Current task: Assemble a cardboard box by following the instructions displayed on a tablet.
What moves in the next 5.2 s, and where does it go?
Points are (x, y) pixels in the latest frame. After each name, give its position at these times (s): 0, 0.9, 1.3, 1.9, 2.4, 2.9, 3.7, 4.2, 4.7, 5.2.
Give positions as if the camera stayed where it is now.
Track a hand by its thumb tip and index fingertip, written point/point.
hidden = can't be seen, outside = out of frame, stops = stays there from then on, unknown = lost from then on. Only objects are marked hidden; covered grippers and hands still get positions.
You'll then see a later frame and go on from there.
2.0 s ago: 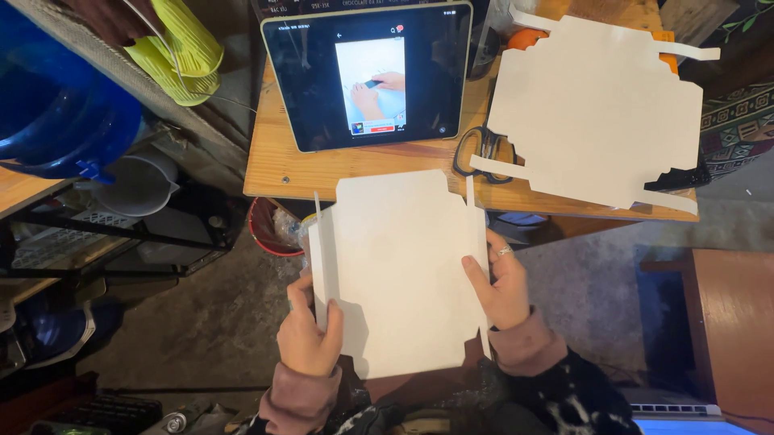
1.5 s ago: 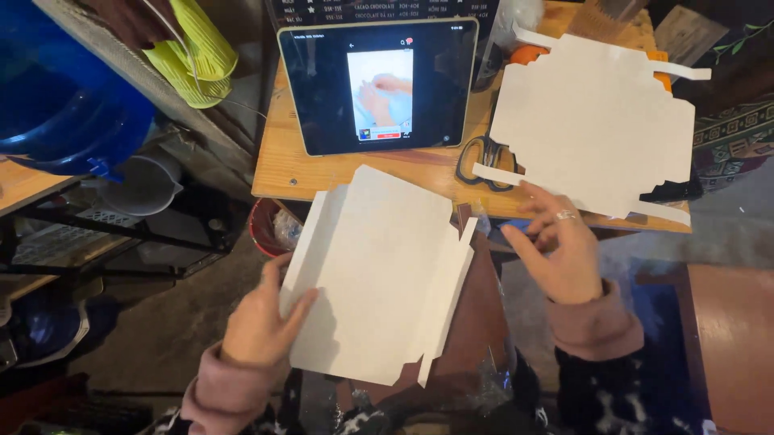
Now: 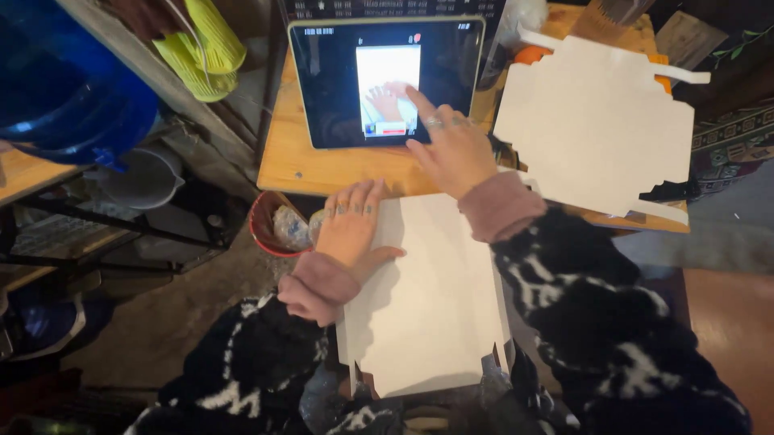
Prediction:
white and brown chocolate box blank: (423, 294) (420, 292) (419, 306) (416, 315) (417, 318) (418, 316) (417, 316) (417, 317) (419, 318) (419, 310)
left hand: (400, 256)/(382, 179) (397, 256)/(392, 203) (387, 242)/(387, 224) (394, 284)/(404, 250) (389, 289)/(409, 252) (386, 289)/(396, 248) (388, 292)/(393, 246) (387, 287)/(399, 249) (387, 243)/(385, 237) (394, 234)/(397, 215)
right hand: (412, 143)/(412, 90) (432, 237)/(427, 197) (425, 237)/(443, 221) (424, 274)/(409, 246) (444, 276)/(430, 243) (456, 283)/(451, 238) (453, 281)/(435, 240) (436, 282)/(430, 241) (436, 240)/(433, 236) (426, 227)/(428, 216)

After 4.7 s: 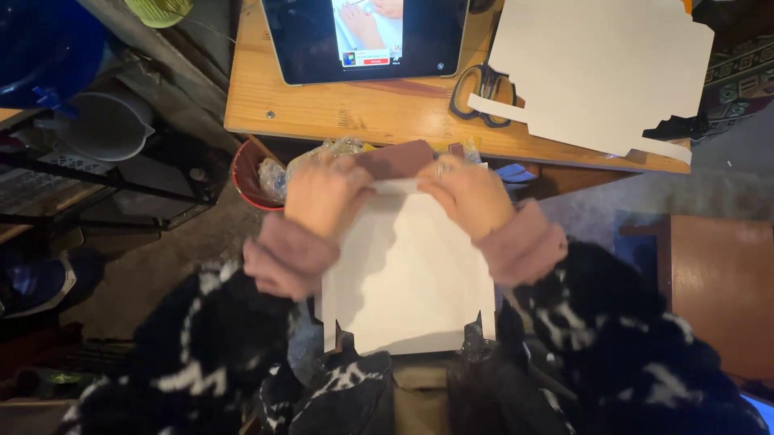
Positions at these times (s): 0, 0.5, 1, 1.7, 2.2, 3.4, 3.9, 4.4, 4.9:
white and brown chocolate box blank: (404, 268) (404, 261) (405, 266) (402, 267) (401, 270) (405, 269) (400, 270) (415, 220) (390, 165)
left hand: (369, 191)/(367, 185) (376, 182)/(379, 160) (379, 181)/(380, 181) (376, 224)/(365, 179) (396, 201)/(393, 196) (385, 191)/(371, 173) (360, 199)/(349, 171) (333, 169)/(334, 155) (304, 238)/(292, 207)
right hand: (421, 186)/(418, 183) (411, 173)/(413, 161) (415, 171)/(419, 177) (418, 225)/(428, 180) (410, 197)/(408, 192) (434, 185)/(465, 155) (445, 189)/(478, 150) (614, 200)/(632, 198) (504, 182)/(502, 163)

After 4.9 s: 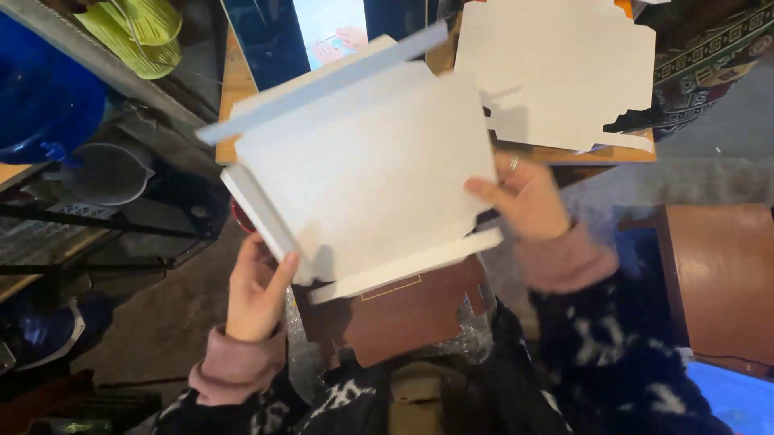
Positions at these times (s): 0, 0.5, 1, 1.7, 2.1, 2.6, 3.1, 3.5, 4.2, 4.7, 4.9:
white and brown chocolate box blank: (363, 179) (387, 252) (394, 261) (392, 272) (393, 272) (392, 272) (392, 265) (394, 268) (392, 275) stops
left hand: (289, 252)/(278, 226) (322, 201)/(270, 124) (355, 209)/(361, 180) (377, 256)/(375, 215) (379, 255)/(356, 210) (372, 237)/(364, 212) (363, 191)/(358, 188) (366, 199)/(363, 190) (361, 240)/(350, 201) (366, 214)/(369, 199) (370, 218)/(374, 216)
right hand: (470, 184)/(467, 168) (394, 169)/(413, 162) (406, 197)/(402, 173) (399, 231)/(376, 211) (426, 236)/(405, 196) (425, 229)/(410, 199) (397, 186)/(397, 172) (391, 192)/(395, 181) (421, 219)/(400, 191) (394, 203)/(390, 191) (389, 210)/(391, 212)

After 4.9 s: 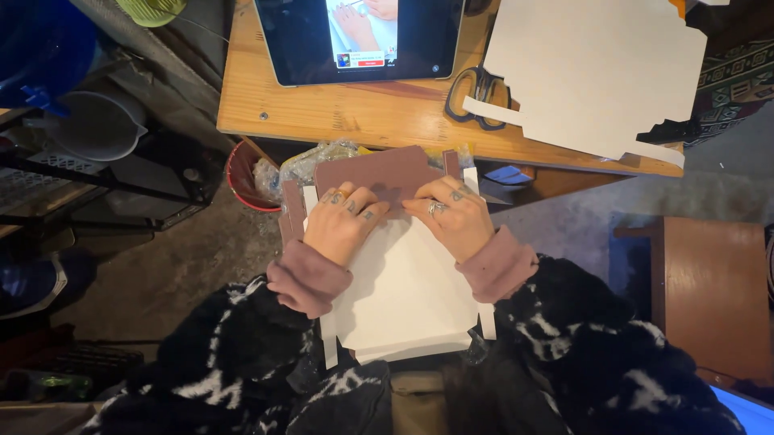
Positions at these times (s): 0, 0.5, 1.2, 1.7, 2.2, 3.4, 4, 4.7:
white and brown chocolate box blank: (400, 274) (401, 276) (403, 275) (404, 273) (377, 236) (380, 218) (387, 236) (391, 243)
left hand: (382, 211)/(386, 208) (386, 198)/(379, 198) (365, 206)/(337, 157) (371, 210)/(357, 158) (312, 184)/(295, 171) (293, 222)/(301, 188) (318, 236)/(329, 238) (338, 238)/(334, 234)
right hand: (405, 205)/(406, 207) (404, 195)/(405, 194) (419, 199)/(454, 153) (505, 180)/(547, 155) (573, 224)/(582, 218) (468, 227)/(455, 199) (464, 240)/(451, 247) (449, 246)/(451, 217)

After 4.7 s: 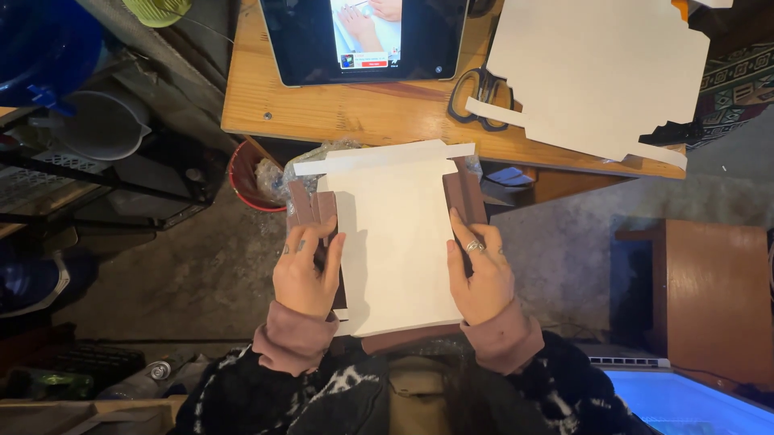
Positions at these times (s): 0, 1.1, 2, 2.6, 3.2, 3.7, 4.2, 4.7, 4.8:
white and brown chocolate box blank: (392, 242) (393, 239) (400, 244) (395, 240) (443, 172) (419, 264) (385, 284) (398, 214) (398, 219)
left hand: (340, 237)/(335, 233) (355, 230)/(334, 221) (317, 231)/(315, 223) (307, 232)/(305, 224) (261, 258)/(264, 186) (325, 284)/(344, 236) (292, 248)/(300, 234) (295, 243)/(319, 232) (309, 236)/(319, 223)
right hand: (450, 245)/(452, 216) (434, 243)/(457, 232) (413, 108)/(416, 70) (395, 101)/(400, 83) (534, 108)/(544, 86) (500, 196)/(532, 170) (485, 249)/(486, 264) (487, 199)/(496, 198) (487, 197)/(482, 188)

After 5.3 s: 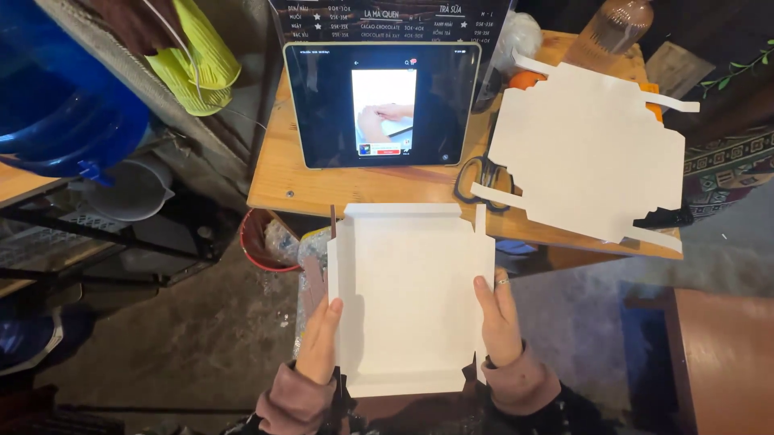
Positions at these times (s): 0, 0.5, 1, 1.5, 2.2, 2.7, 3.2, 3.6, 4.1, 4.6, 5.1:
left hand: (337, 299)/(342, 285) (341, 296)/(352, 275) (338, 295)/(361, 293) (344, 296)/(328, 327) (339, 296)/(355, 283) (352, 304)/(355, 281) stops
right hand: (481, 280)/(474, 271) (480, 278)/(473, 266) (491, 274)/(472, 256) (474, 282)/(470, 277) (489, 279)/(465, 282) (475, 279)/(463, 260) stops

